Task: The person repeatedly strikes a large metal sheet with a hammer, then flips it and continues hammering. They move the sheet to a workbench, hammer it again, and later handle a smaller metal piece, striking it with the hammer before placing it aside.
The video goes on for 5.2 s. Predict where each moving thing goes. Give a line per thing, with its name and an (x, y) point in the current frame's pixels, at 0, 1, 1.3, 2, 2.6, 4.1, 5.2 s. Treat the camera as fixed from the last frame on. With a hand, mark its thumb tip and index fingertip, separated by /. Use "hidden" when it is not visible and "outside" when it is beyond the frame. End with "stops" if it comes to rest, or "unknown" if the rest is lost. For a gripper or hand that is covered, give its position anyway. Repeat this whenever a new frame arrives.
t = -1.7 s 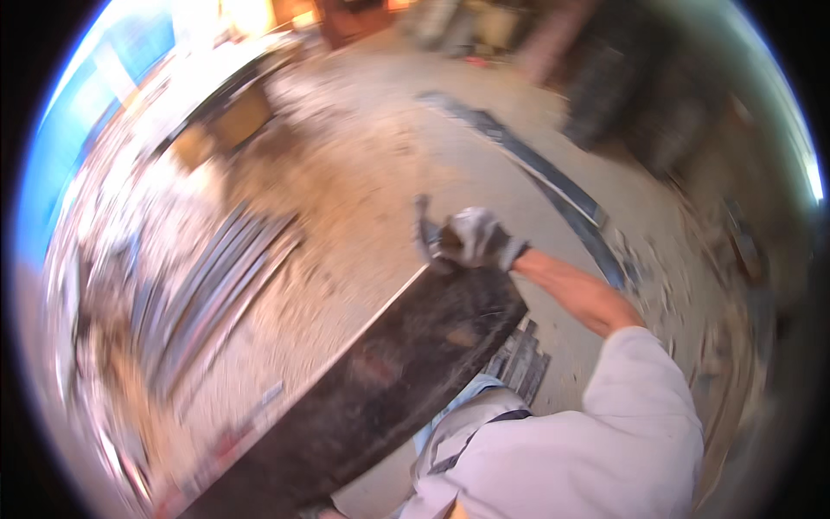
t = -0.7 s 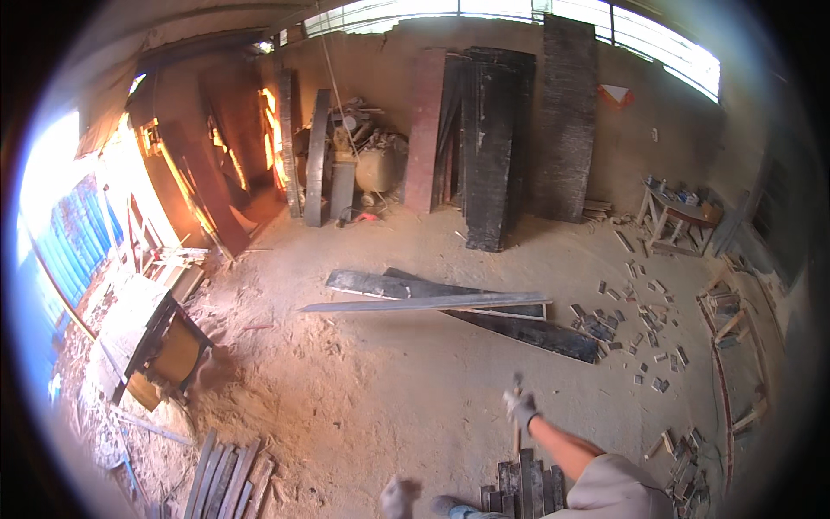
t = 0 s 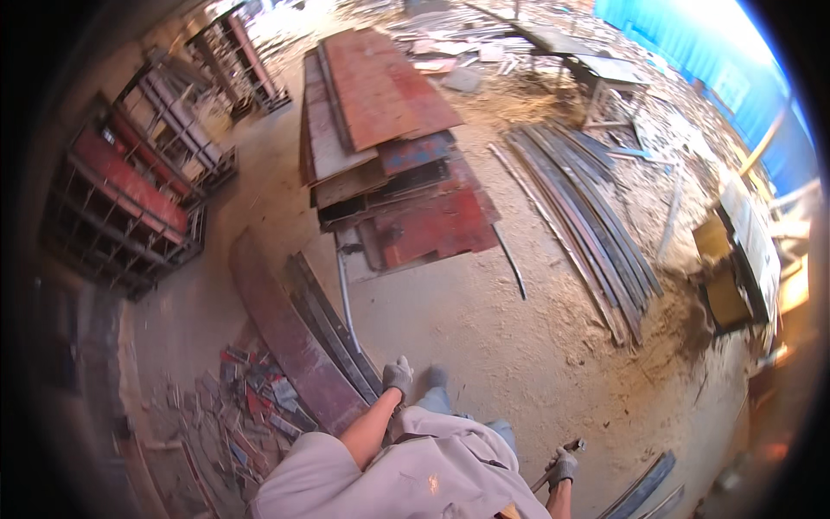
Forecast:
claw hammer: (558, 465) (517, 227) (510, 221) (456, 138) (409, 142) (356, 195) (401, 190)
long orange-red board: (376, 80) (376, 80) (369, 76) (390, 122) (377, 132) (355, 163) (367, 161)
left hand: (407, 359)/(405, 374) (386, 151)/(396, 162) (378, 131)/(385, 139) (408, 227)/(422, 241) (404, 224)/(412, 231) (385, 242)/(385, 248) (408, 234)/(411, 239)
right hand: (560, 451)/(561, 454) (510, 218)/(515, 225) (506, 212)/(508, 217) (453, 141)/(459, 147) (401, 144)/(412, 149) (361, 196)/(365, 191) (405, 193)/(405, 186)

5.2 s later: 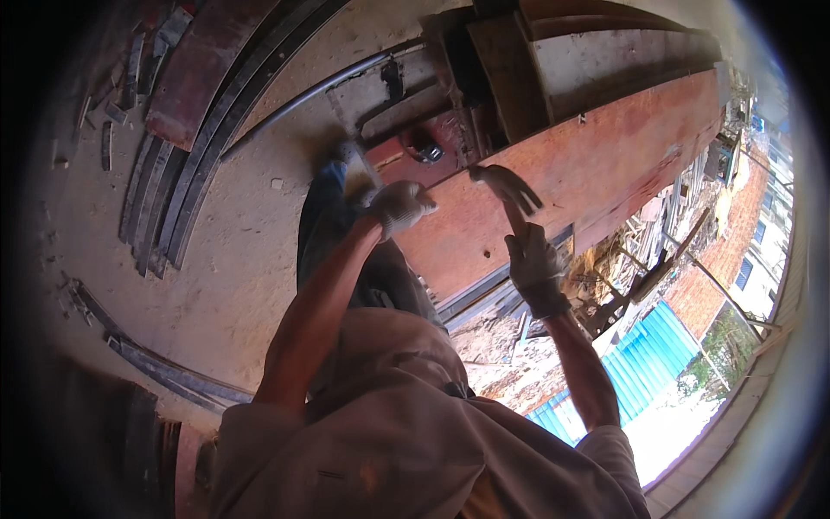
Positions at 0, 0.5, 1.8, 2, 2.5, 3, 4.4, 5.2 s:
claw hammer: (515, 218) (501, 199) (630, 253) (638, 259) (612, 237) (575, 234) (563, 238) (574, 250)
long orange-red board: (590, 169) (581, 170) (566, 159) (560, 155) (561, 168) (571, 163) (578, 179) (577, 167)
left hand: (433, 206)/(424, 208) (432, 192)/(424, 194) (496, 131)/(479, 130) (456, 131)/(424, 129) (422, 186)/(412, 185) (432, 195)/(417, 194) (475, 255)/(460, 233) (463, 238)/(444, 226)
right hand: (508, 230)/(522, 225) (500, 224)/(511, 223) (625, 257)/(614, 258) (627, 258)/(618, 255) (608, 234)/(603, 233) (569, 240)/(569, 240) (558, 257)/(567, 254) (573, 254)/(574, 260)

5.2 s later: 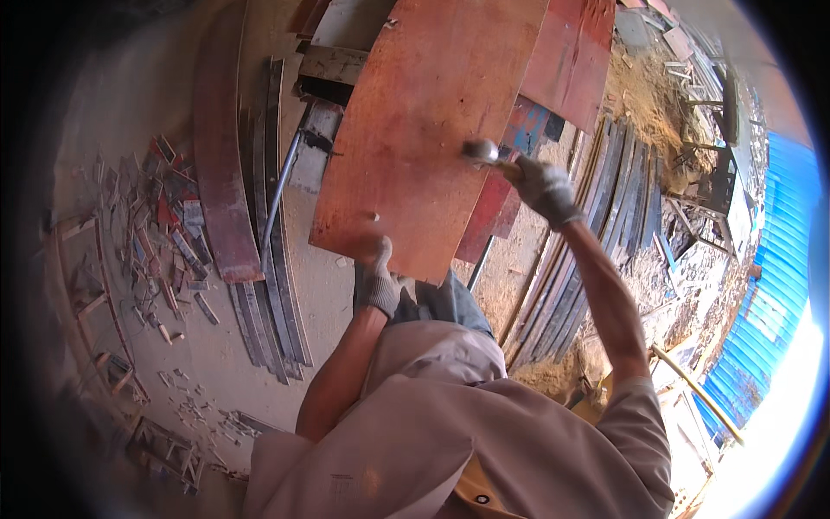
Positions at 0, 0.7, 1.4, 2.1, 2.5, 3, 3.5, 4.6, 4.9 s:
claw hammer: (504, 166) (496, 174) (485, 192) (469, 178) (497, 170) (530, 175) (515, 222) (518, 189) (545, 216)
long orange-red board: (441, 97) (433, 85) (444, 87) (433, 113) (418, 115) (431, 112) (435, 107) (442, 65) (390, 76)
left hand: (384, 245)/(386, 243) (377, 249)/(371, 246) (368, 258)/(391, 249) (367, 241)/(386, 233) (358, 238)/(376, 230) (366, 241)/(386, 233) (366, 240)/(389, 231) (376, 245)/(384, 240) (287, 280)/(300, 262)
right hand: (505, 170)/(519, 174) (502, 171)/(507, 167) (506, 190)/(491, 175) (496, 178)/(502, 177) (508, 170)/(511, 170) (517, 203)/(516, 192) (514, 231)/(511, 224) (522, 206)/(512, 214) (522, 241)/(527, 250)

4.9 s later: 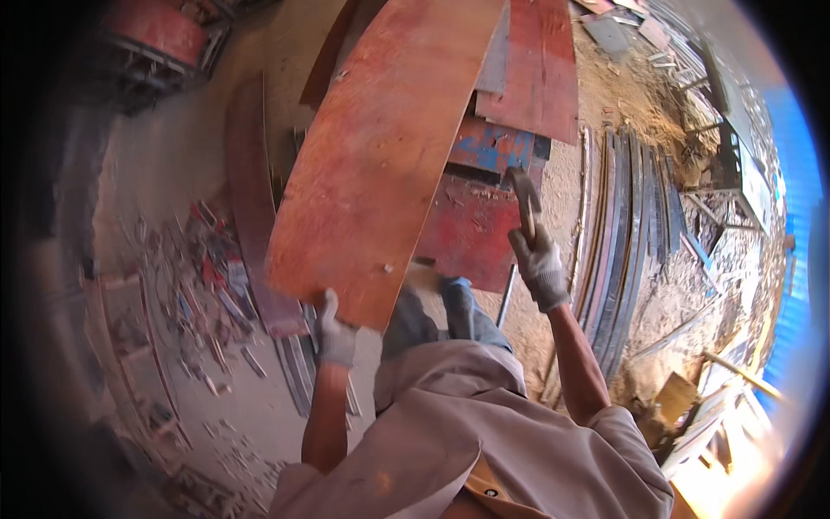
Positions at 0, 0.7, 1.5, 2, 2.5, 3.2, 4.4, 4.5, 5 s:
claw hammer: (528, 218) (472, 29) outside (465, 27) (461, 80) (556, 50) (453, 187) (456, 196) (467, 157)
long orange-red board: (386, 136) hidden hidden hidden hidden outside (359, 162) (371, 155) (488, 96)
right hand: (511, 243)/(522, 252) (409, 33)/(431, 80) outside/(448, 26) (419, 22)/(414, 45) (428, 52)/(433, 66) (539, 58)/(538, 73) (425, 190)/(421, 202) (426, 191)/(418, 201) (440, 146)/(435, 150)

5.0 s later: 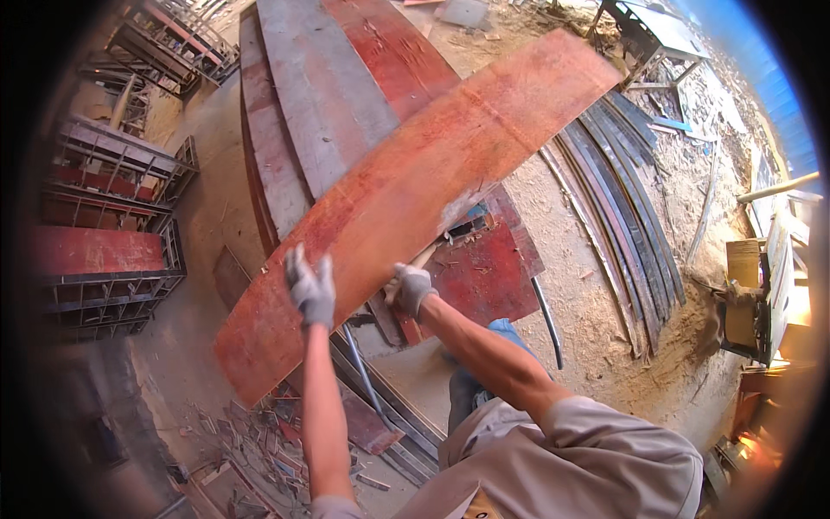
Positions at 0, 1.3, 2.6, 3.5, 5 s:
claw hammer: (423, 258) (481, 225) (520, 211) (497, 228) (481, 111)
long orange-red board: (402, 195) (444, 167) (422, 200) (427, 191) (419, 183)
left hand: (322, 263)/(294, 249) (387, 167)/(360, 149) (383, 185)/(355, 167) (383, 177)/(356, 157) (375, 181)/(352, 166)
right hand: (394, 265)/(393, 271) (464, 227)/(467, 235) (513, 217)/(509, 238) (487, 237)/(494, 226) (481, 122)/(483, 137)

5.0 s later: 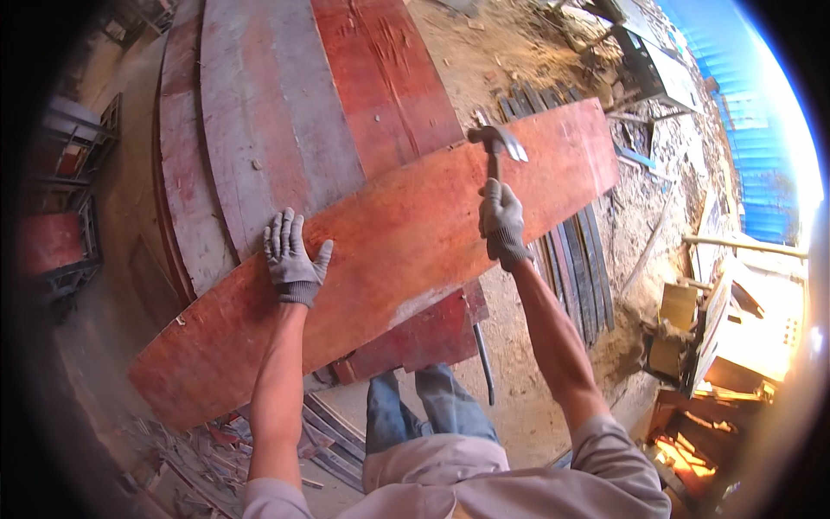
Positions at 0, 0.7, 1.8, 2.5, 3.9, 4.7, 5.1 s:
claw hammer: (494, 169) (529, 182) (512, 222) (535, 208) (560, 362) (545, 293) (509, 369)
long orange-red board: (389, 253) (426, 252) (438, 257) (447, 264) (459, 292) (421, 246) (420, 281)
left hand: (329, 241)/(298, 216) (413, 213)/(389, 179) (459, 190)/(440, 159) (471, 191)/(456, 158) (380, 354)/(422, 308) (362, 274)/(415, 231) (366, 319)/(412, 281)
right hand: (492, 189)/(486, 204) (527, 198)/(517, 220) (524, 233)/(535, 233) (541, 219)/(543, 229) (541, 378)/(540, 380) (531, 329)/(541, 336) (499, 363)/(497, 371)

